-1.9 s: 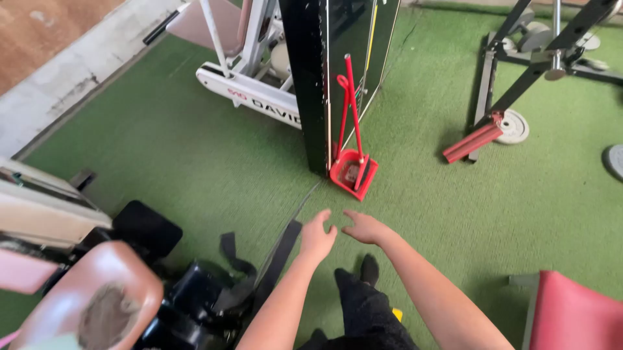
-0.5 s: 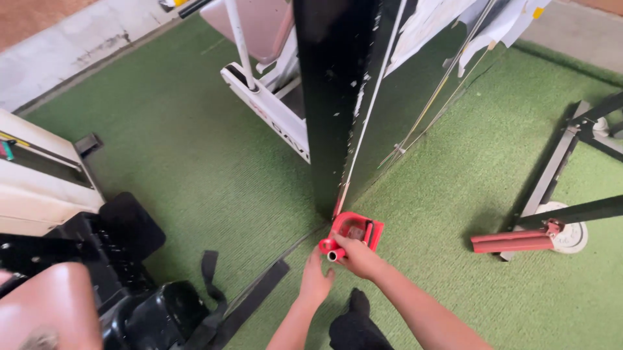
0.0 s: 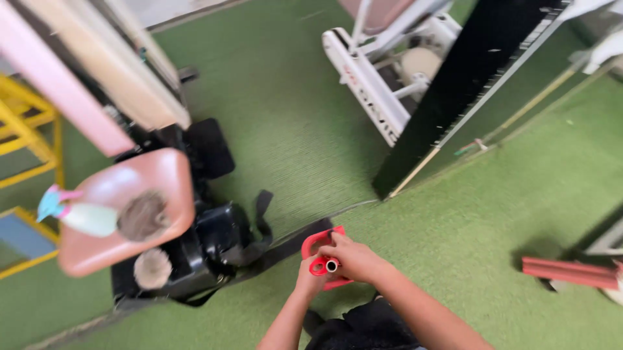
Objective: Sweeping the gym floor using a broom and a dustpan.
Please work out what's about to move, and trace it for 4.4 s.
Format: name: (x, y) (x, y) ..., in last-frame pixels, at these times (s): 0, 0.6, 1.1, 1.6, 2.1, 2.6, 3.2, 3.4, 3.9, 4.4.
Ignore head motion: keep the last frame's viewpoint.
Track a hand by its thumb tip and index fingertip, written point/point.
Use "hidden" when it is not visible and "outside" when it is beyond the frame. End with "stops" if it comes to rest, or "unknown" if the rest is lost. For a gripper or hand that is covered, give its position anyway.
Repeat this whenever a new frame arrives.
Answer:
red broom: (333, 261) (217, 291) (231, 285) (230, 283) (242, 277) (266, 268) (244, 271) (257, 241) (254, 79) (262, 3)
red long-handled dustpan: (323, 255) (233, 291) (255, 284) (248, 282) (254, 277) (261, 271) (253, 256) (245, 223) (254, 137) (256, 66)
left hand: (334, 269)/(333, 260) (277, 266)/(272, 256) (268, 280)/(259, 269) (267, 273)/(256, 259) (265, 281)/(264, 268) (265, 280)/(266, 287) (246, 280)/(249, 292) (244, 261)/(250, 270) (250, 193)/(256, 196) (246, 106)/(250, 115)
right hand: (332, 276)/(320, 256) (271, 271)/(267, 259) (270, 272)/(260, 268) (266, 274)/(256, 268) (280, 270)/(272, 269) (304, 241)/(307, 251) (318, 240)/(301, 215) (321, 235)/(312, 215) (322, 151)/(311, 149) (304, 84)/(301, 89)

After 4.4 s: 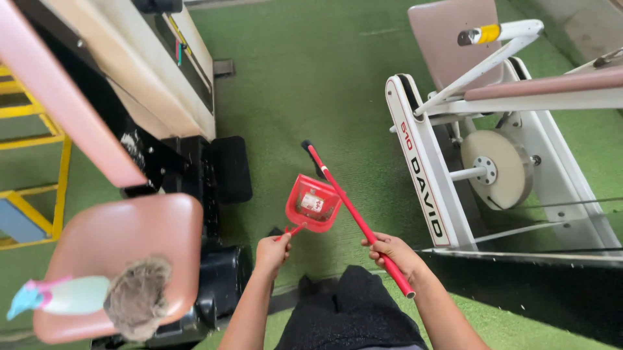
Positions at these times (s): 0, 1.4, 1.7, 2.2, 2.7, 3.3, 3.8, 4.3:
red broom: (353, 212) (305, 25) (295, 5) outside outside outside outside outside
red long-handled dustpan: (311, 204) (275, 32) (264, 18) outside outside outside outside outside
left hand: (288, 234)/(291, 244) (265, 38)/(267, 44) (258, 26)/(260, 30) (236, 7)/(241, 11) outside outside outside outside
right hand: (371, 245)/(363, 243) (306, 36)/(305, 41) (298, 13)/(298, 20) outside outside outside outside outside

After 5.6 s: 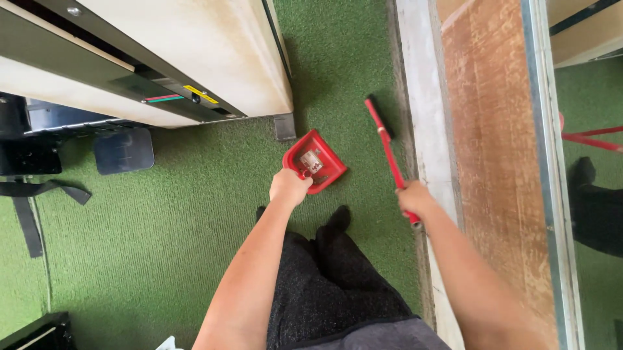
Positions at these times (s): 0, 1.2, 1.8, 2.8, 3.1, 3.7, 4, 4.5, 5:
red broom: (392, 161) (331, 189) (389, 139) (433, 181) (396, 234) (407, 202) (385, 237) (393, 193) (344, 290)
red long-handled dustpan: (312, 163) (295, 155) (299, 152) (354, 185) (352, 194) (336, 216) (333, 227) (298, 285) (290, 290)
left hand: (310, 180)/(301, 182) (284, 168)/(281, 178) (291, 172)/(288, 179) (346, 205)/(340, 204) (350, 214)/(342, 215) (337, 236)/(327, 238) (323, 250)/(319, 254) (284, 315)/(283, 321) (287, 309)/(281, 312)
right hand: (397, 191)/(398, 193) (342, 218)/(345, 209) (392, 162)/(396, 166) (436, 213)/(439, 214) (413, 263)/(409, 253) (418, 226)/(418, 228) (410, 259)/(406, 250) (408, 215)/(410, 218) (368, 311)/(362, 304)

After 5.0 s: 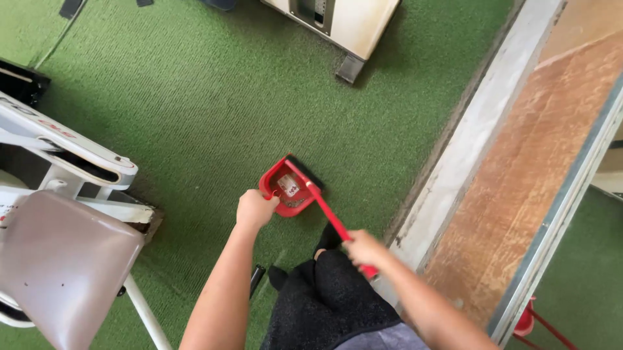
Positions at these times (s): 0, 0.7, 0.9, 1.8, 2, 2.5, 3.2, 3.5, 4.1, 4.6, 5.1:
red broom: (332, 218) (336, 176) (294, 218) (302, 210) (294, 231) (319, 210) (282, 253) (295, 211) (228, 249) (230, 157) (213, 200)
red long-handled dustpan: (288, 187) (254, 190) (247, 190) (239, 214) (235, 222) (203, 244) (188, 245) (170, 255) (162, 255) (158, 241) (160, 224)
left hand: (277, 199)/(269, 201) (231, 218)/(224, 218) (234, 212)/(227, 213) (232, 231)/(227, 234) (230, 232)/(222, 235) (195, 261)/(192, 263) (165, 272)/(161, 269) (152, 283)/(150, 281) (142, 294)/(142, 291) (147, 286)/(147, 288) (151, 266)/(152, 269)
right hand: (345, 244)/(341, 239) (338, 211)/(340, 209) (304, 249)/(304, 242) (317, 241)/(314, 240) (314, 258)/(307, 249) (328, 232)/(331, 235) (310, 286)/(310, 262) (303, 233)/(308, 238) (255, 269)/(253, 250) (248, 178)/(249, 179) (238, 208)/(235, 201)

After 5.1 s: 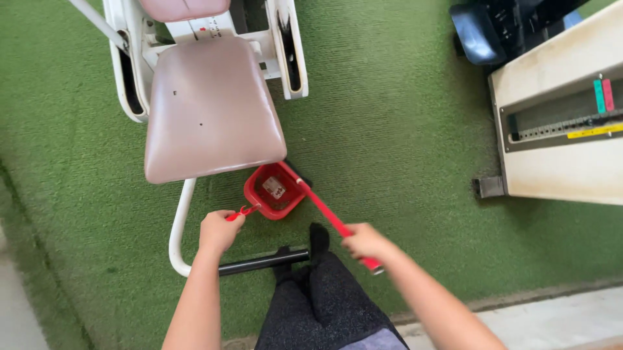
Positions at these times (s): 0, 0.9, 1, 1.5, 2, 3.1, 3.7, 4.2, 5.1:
red broom: (327, 213) (313, 209) (329, 204) (328, 188) (300, 220) (282, 213) (220, 252) (267, 242) (252, 251)
red long-handled dustpan: (274, 190) (270, 180) (272, 184) (263, 191) (191, 208) (162, 216) (159, 217) (189, 213) (188, 220)
left hand: (242, 217)/(234, 214) (248, 207)/(243, 209) (249, 211)/(244, 213) (256, 207)/(251, 211) (177, 223)/(176, 225) (156, 234)/(152, 235) (157, 234)/(156, 232) (189, 235)/(183, 230) (178, 237)/(177, 233)
right hand: (344, 244)/(339, 228) (337, 236)/(325, 225) (360, 229)/(348, 215) (336, 216)/(334, 210) (322, 255)/(324, 236) (286, 240)/(289, 233) (239, 288)/(238, 269) (262, 273)/(263, 268) (244, 276)/(245, 268)

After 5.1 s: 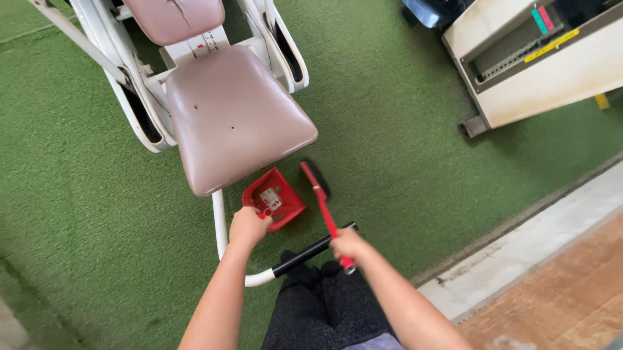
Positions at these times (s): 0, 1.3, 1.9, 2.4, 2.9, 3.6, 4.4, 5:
red broom: (329, 221) (417, 218) (471, 250) (429, 261) (460, 274) (390, 313) (441, 317) (387, 334)
red long-handled dustpan: (272, 200) (390, 179) (410, 195) (427, 212) (416, 220) (392, 250) (373, 272) (374, 275)
left hand: (270, 218)/(263, 218) (374, 202)/(366, 196) (391, 218)/(384, 211) (413, 232)/(404, 225) (400, 246)/(392, 238) (383, 273)/(378, 278) (368, 294)/(354, 295) (376, 290)/(362, 290)
right hand: (332, 245)/(327, 239) (410, 246)/(409, 242) (488, 295)/(482, 279) (417, 293)/(417, 286) (462, 311)/(457, 300) outside outside/(424, 345) outside

